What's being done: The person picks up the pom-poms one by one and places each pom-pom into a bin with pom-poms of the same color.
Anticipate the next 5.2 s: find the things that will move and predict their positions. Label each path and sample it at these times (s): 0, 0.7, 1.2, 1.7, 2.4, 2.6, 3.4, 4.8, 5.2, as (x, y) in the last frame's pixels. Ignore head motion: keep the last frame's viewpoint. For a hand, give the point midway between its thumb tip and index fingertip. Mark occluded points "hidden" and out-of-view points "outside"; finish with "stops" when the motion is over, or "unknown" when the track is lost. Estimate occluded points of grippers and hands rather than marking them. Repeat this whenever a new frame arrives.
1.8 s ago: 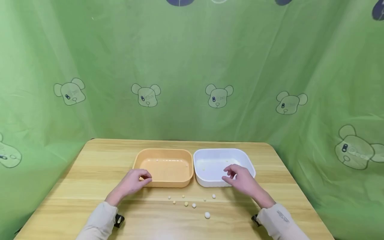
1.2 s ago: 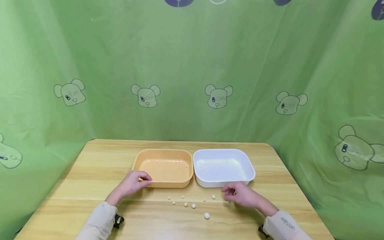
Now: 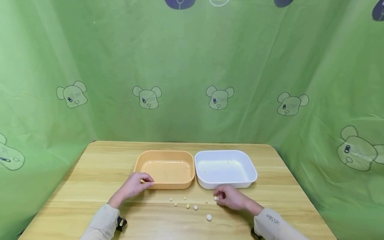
small white pom-pom: (215, 198) (216, 199) (217, 199) (215, 198) (210, 193) (208, 190) (201, 179) (187, 164) (183, 162)
right hand: (224, 198) (224, 199) (225, 199) (223, 198) (219, 193) (217, 191) (210, 180) (196, 164) (192, 162)

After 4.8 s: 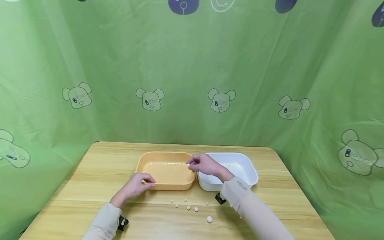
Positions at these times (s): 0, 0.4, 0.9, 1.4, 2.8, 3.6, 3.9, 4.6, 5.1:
small white pom-pom: (188, 165) (184, 163) (183, 164) (181, 163) hidden hidden hidden hidden hidden
right hand: (197, 165) (193, 164) (192, 164) (190, 164) (195, 163) (207, 177) (212, 188) (219, 205) (221, 214)

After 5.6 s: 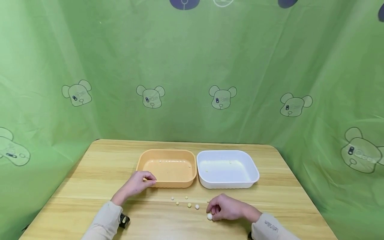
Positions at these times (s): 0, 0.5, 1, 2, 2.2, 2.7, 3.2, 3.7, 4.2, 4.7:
large white pom-pom: (209, 216) (209, 217) (212, 214) (210, 199) (210, 196) (208, 189) (206, 183) (203, 178) (199, 174) (195, 169)
right hand: (219, 215) (218, 217) (221, 215) (219, 200) (218, 196) (217, 189) (215, 184) (211, 179) (207, 175) (203, 169)

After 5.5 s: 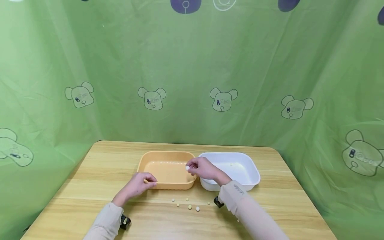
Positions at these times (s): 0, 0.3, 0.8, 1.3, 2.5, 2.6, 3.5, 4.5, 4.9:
large white pom-pom: (187, 168) (187, 168) (186, 166) (183, 165) (151, 165) stops
right hand: (196, 168) (195, 167) (193, 166) (192, 166) (196, 166) (198, 167) (209, 186) (207, 204) (207, 206)

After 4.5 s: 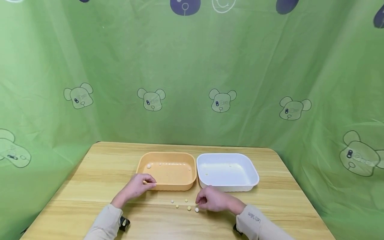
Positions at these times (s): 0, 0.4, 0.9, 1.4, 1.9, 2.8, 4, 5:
medium white pom-pom: (197, 209) (197, 209) (196, 209) (197, 209) (197, 209) (197, 204) (194, 193) (193, 179)
right hand: (207, 204) (206, 207) (205, 207) (205, 209) (205, 209) (206, 204) (203, 194) (201, 179)

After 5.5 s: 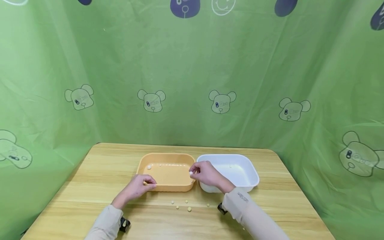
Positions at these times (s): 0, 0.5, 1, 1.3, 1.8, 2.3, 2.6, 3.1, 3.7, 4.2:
medium white pom-pom: (191, 173) (188, 169) (187, 167) (187, 166) (186, 165) (184, 164) (183, 163) (178, 179) stops
right hand: (200, 173) (197, 169) (196, 167) (196, 166) (195, 166) (192, 164) (192, 164) (192, 163) (193, 175) (188, 195)

